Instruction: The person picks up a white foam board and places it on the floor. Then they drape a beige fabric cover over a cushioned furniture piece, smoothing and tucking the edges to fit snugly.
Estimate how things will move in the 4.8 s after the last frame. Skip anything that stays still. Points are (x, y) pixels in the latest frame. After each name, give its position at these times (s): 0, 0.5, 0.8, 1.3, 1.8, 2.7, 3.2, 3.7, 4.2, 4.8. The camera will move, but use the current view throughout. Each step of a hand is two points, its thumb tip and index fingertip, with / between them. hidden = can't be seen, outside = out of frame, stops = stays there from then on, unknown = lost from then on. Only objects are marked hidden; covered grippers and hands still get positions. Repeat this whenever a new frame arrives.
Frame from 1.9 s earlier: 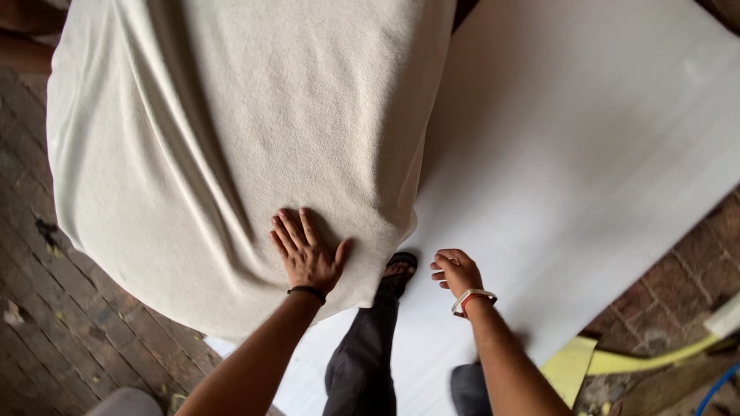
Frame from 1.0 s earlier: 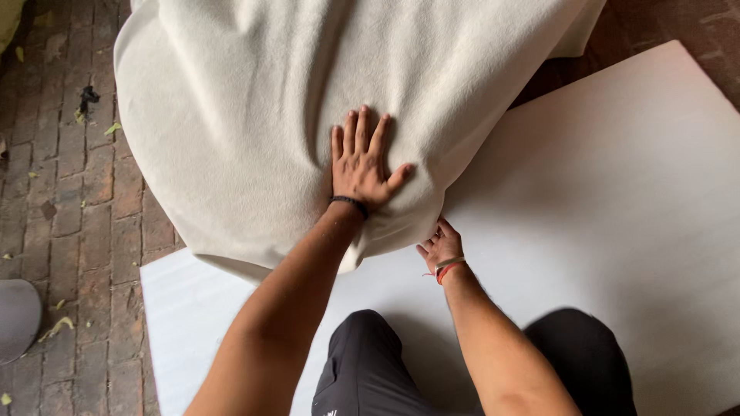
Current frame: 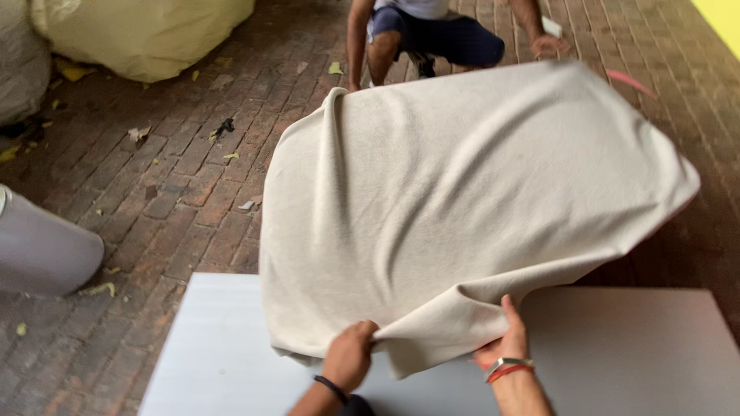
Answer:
beige fabric cover: (457, 202) (462, 249) (447, 238) (419, 258) (415, 270) (405, 261) (401, 259) (409, 254) (411, 251) (404, 245)
left hand: (375, 335)/(378, 330) (384, 377)/(371, 373) (384, 372)/(394, 366) outside/(404, 388) outside (415, 386)/(416, 374) (421, 385)/(419, 357) (424, 406)/(417, 366) (414, 396)/(412, 366) (403, 410)/(403, 397)
right hand: (510, 295)/(486, 297) (521, 374)/(525, 346) (478, 398)/(481, 404) (441, 395)/(438, 383) (444, 398)/(441, 392) (440, 376)/(446, 375) (453, 353)/(444, 342) (453, 365)/(439, 354) (466, 340)/(457, 331) (439, 326)/(444, 326)

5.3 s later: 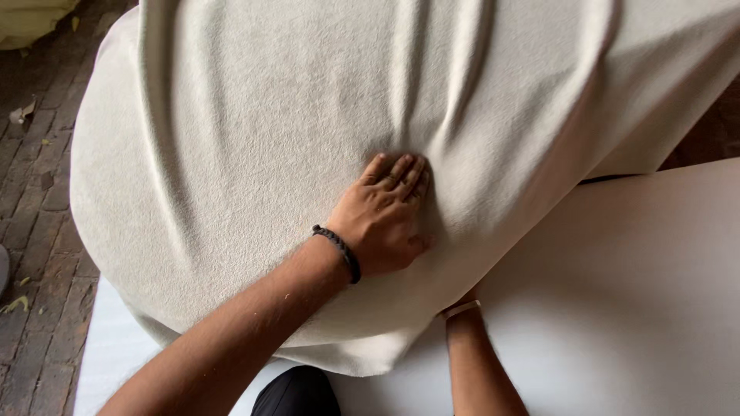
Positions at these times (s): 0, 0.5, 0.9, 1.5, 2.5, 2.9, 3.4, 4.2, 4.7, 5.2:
beige fabric cover: (364, 133) (376, 113) (377, 118) (386, 92) (380, 123) (221, 178) (403, 153) (405, 103) (398, 106) (397, 109)
left hand: (431, 241)/(421, 168) (425, 234)/(418, 169) (447, 240)/(442, 174) (372, 171)/(330, 123) (194, 287)/(199, 282) outside (206, 372)/(204, 374) (429, 223)/(420, 166) (432, 233)/(422, 170) (452, 255)/(470, 185)
right hand: (445, 249)/(441, 238) (487, 209)/(480, 193) (456, 191)/(457, 180) (491, 182)/(490, 164) (488, 281)/(502, 255) (573, 183)/(600, 152) (508, 293)/(517, 299) (500, 207)/(481, 214) (505, 198)/(480, 198) (505, 147)/(516, 140)

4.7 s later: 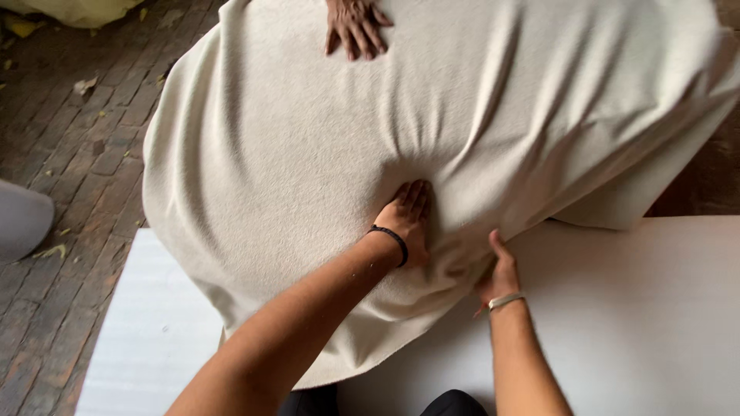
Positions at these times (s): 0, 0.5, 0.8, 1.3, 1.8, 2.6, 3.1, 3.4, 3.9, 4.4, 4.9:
beige fabric cover: (416, 139) (414, 142) (410, 134) (403, 136) (404, 142) (389, 142) (395, 130) (407, 129) (404, 128) (404, 127) (401, 135)
left hand: (428, 245)/(428, 193) (441, 264)/(464, 211) (456, 251)/(446, 194) (439, 263)/(442, 205) (444, 224)/(436, 192) (444, 266)/(437, 239) (396, 190)/(379, 144) stops
right hand: (493, 227)/(474, 224) (496, 185)/(507, 180) (478, 203)/(487, 201) (469, 223)/(475, 214) (440, 189)/(438, 191) (448, 198)/(440, 203) (460, 220)/(451, 210) (442, 168)/(424, 153) (436, 167)/(414, 162) (433, 162)/(411, 163) (434, 175)/(412, 170)

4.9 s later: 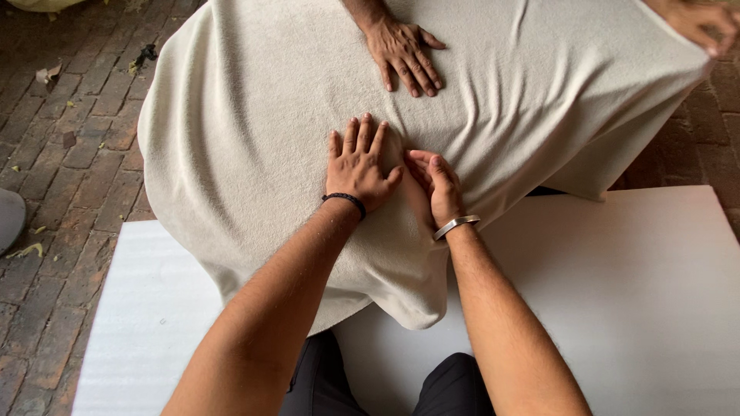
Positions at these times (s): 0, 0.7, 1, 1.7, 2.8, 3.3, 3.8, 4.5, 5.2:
beige fabric cover: (405, 116) (393, 134) (388, 123) (398, 116) (405, 114) stops
left hand: (400, 170)/(383, 121) (403, 170)/(386, 119) (402, 170)/(384, 120) (401, 169)/(383, 119) (394, 168)/(375, 121) (393, 169)/(373, 121) stops
right hand: (437, 154)/(414, 150) (417, 165)/(410, 149) (418, 165)/(409, 153) (434, 199)/(424, 186) (459, 209)/(436, 200) (481, 175)/(439, 159) (475, 194)/(436, 173) (477, 170)/(442, 163) (464, 187)/(429, 165)

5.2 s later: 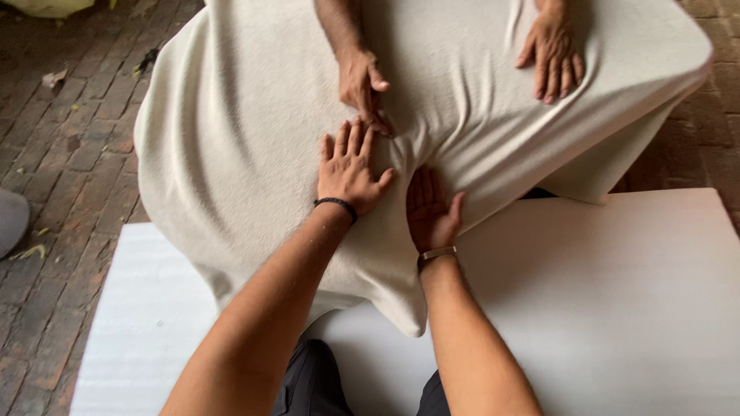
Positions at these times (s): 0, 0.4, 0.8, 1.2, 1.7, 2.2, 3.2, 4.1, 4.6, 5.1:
beige fabric cover: (405, 116) (413, 116) (414, 117) (408, 113) (385, 132) (343, 115) (324, 116) (390, 113) (386, 91) (358, 79)
left hand: (392, 171)/(367, 123) (390, 170)/(365, 122) (388, 172)/(366, 125) (391, 170)/(368, 122) (361, 186)/(349, 147) (289, 261)/(258, 215) (191, 145)/(213, 158) (178, 213)/(204, 220) (174, 177)/(196, 167) (129, 142)/(155, 150)
right hand: (465, 189)/(429, 167) (493, 158)/(458, 148) (496, 166)/(469, 150) (476, 168)/(462, 154) (375, 200)/(401, 164) (252, 175)/(270, 126) (215, 142)/(227, 97) (277, 71)/(287, 45) (280, 90)/(286, 61) (270, 95)/(277, 65)

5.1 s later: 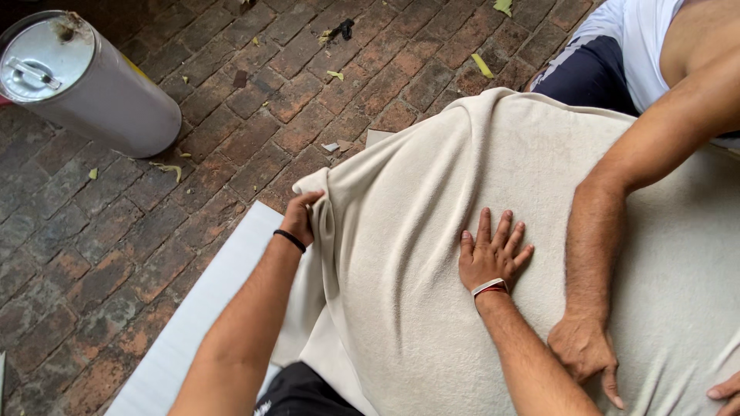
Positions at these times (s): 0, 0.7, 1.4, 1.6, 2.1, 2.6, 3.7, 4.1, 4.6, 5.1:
beige fabric cover: (555, 283) (545, 297) (534, 305) (534, 305) (505, 360) (458, 400) (471, 360) (485, 332) (480, 329) (471, 326)
left hand: (319, 187)/(331, 194) (371, 170)/(376, 182) (328, 219)/(330, 228) (313, 253)/(325, 267) (261, 270)/(280, 272) (234, 272)/(261, 262) (274, 297)/(283, 296) (283, 327)/(287, 307) (337, 314)/(341, 309) (342, 308)/(345, 301)
right hand: (466, 236)/(488, 209) (461, 238)/(505, 228) (463, 241)/(508, 230) (467, 233)/(508, 220) (298, 343)/(334, 317) (284, 345)/(305, 350) (305, 333)/(316, 325) (294, 362)/(299, 360) (333, 347)/(340, 344) (337, 336)/(345, 329)

